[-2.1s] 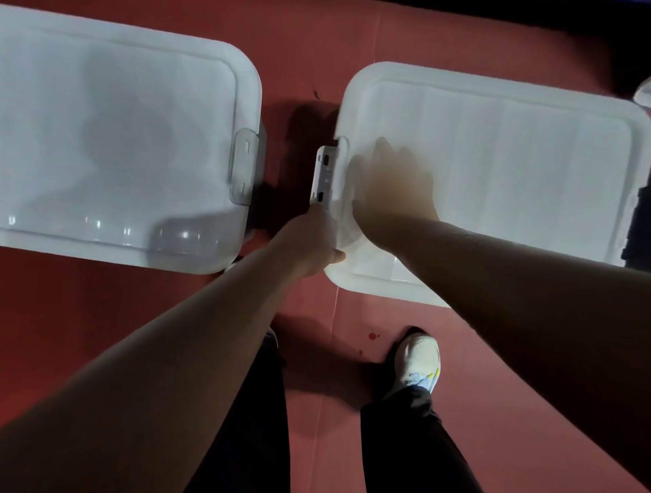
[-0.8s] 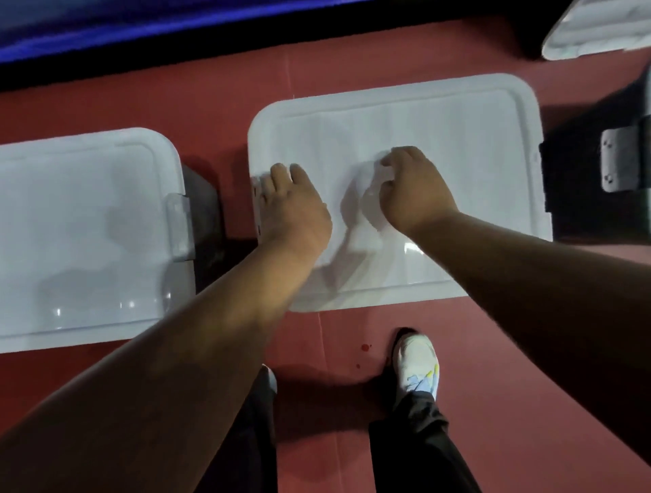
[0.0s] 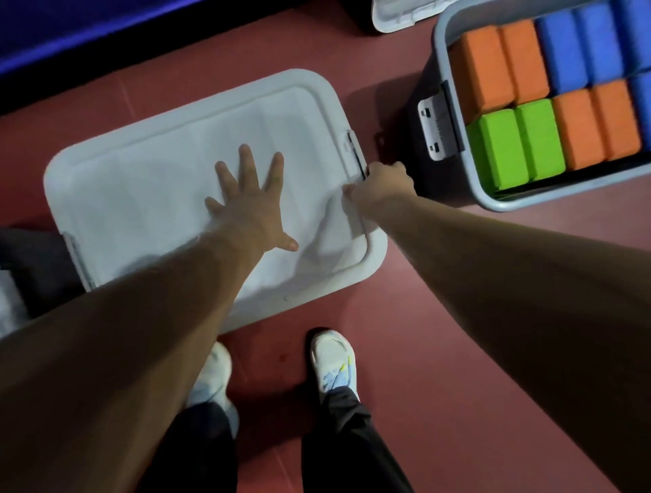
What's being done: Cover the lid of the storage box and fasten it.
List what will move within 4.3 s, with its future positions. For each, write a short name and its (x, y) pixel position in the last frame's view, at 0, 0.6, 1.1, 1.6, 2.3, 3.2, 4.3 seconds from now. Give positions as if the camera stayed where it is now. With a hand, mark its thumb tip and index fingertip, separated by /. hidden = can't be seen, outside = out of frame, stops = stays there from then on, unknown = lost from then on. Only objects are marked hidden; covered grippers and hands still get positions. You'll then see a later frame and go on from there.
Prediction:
white plastic storage box lid: (407, 12) (407, 12) (407, 12) (407, 12) outside outside (547, 121)
left hand: (305, 249)/(277, 152) (276, 244)/(274, 155) (286, 163)/(280, 152) outside outside outside (478, 13)/(454, 4)
right hand: (345, 185)/(370, 179) (348, 182)/(363, 175) (346, 182)/(365, 181) outside outside outside (542, 75)/(537, 72)

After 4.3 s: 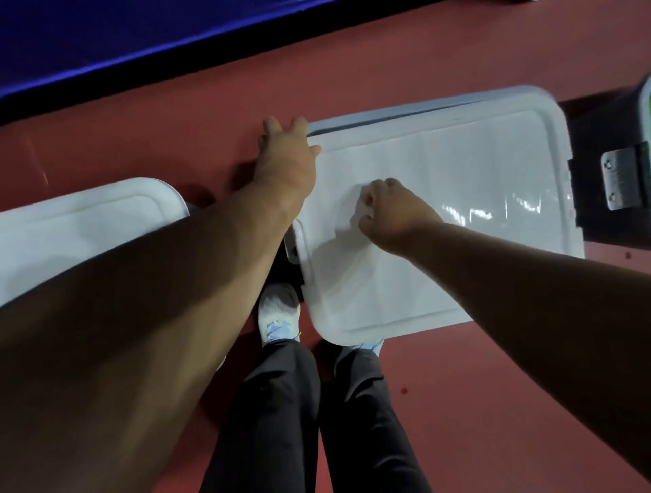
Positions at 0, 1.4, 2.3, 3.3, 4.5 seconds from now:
white plastic storage box lid: (437, 213) (443, 197) (310, 181) stops
left hand: (316, 145)/(299, 130) (305, 215)/(291, 212) (505, 219)/(488, 142) (451, 217)/(439, 140) outside
right hand: (365, 217)/(370, 207) (345, 210)/(379, 145) (564, 196)/(602, 161) (541, 184)/(528, 185) outside

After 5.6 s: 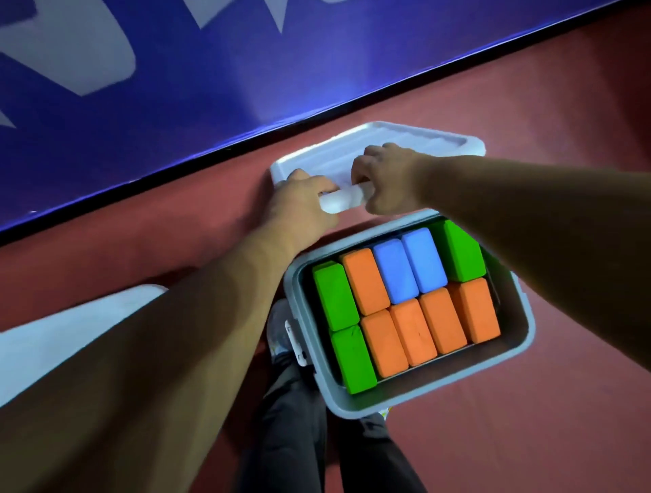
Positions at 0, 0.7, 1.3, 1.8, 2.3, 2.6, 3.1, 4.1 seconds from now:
white plastic storage box lid: (376, 161) (414, 240) (408, 295) stops
left hand: (333, 216)/(337, 189) (342, 336)/(315, 281) (286, 299)/(283, 282) (303, 318)/(279, 309) (320, 347)/(309, 345) (313, 351)/(303, 346) (418, 307)/(403, 289) (471, 307)/(447, 249)
right hand: (369, 202)/(360, 187) (366, 330)/(371, 309) (306, 323)/(314, 322) (299, 328)/(310, 320) (325, 323)/(313, 319) (356, 335)/(348, 326) (489, 293)/(483, 297) (497, 264)/(512, 268)

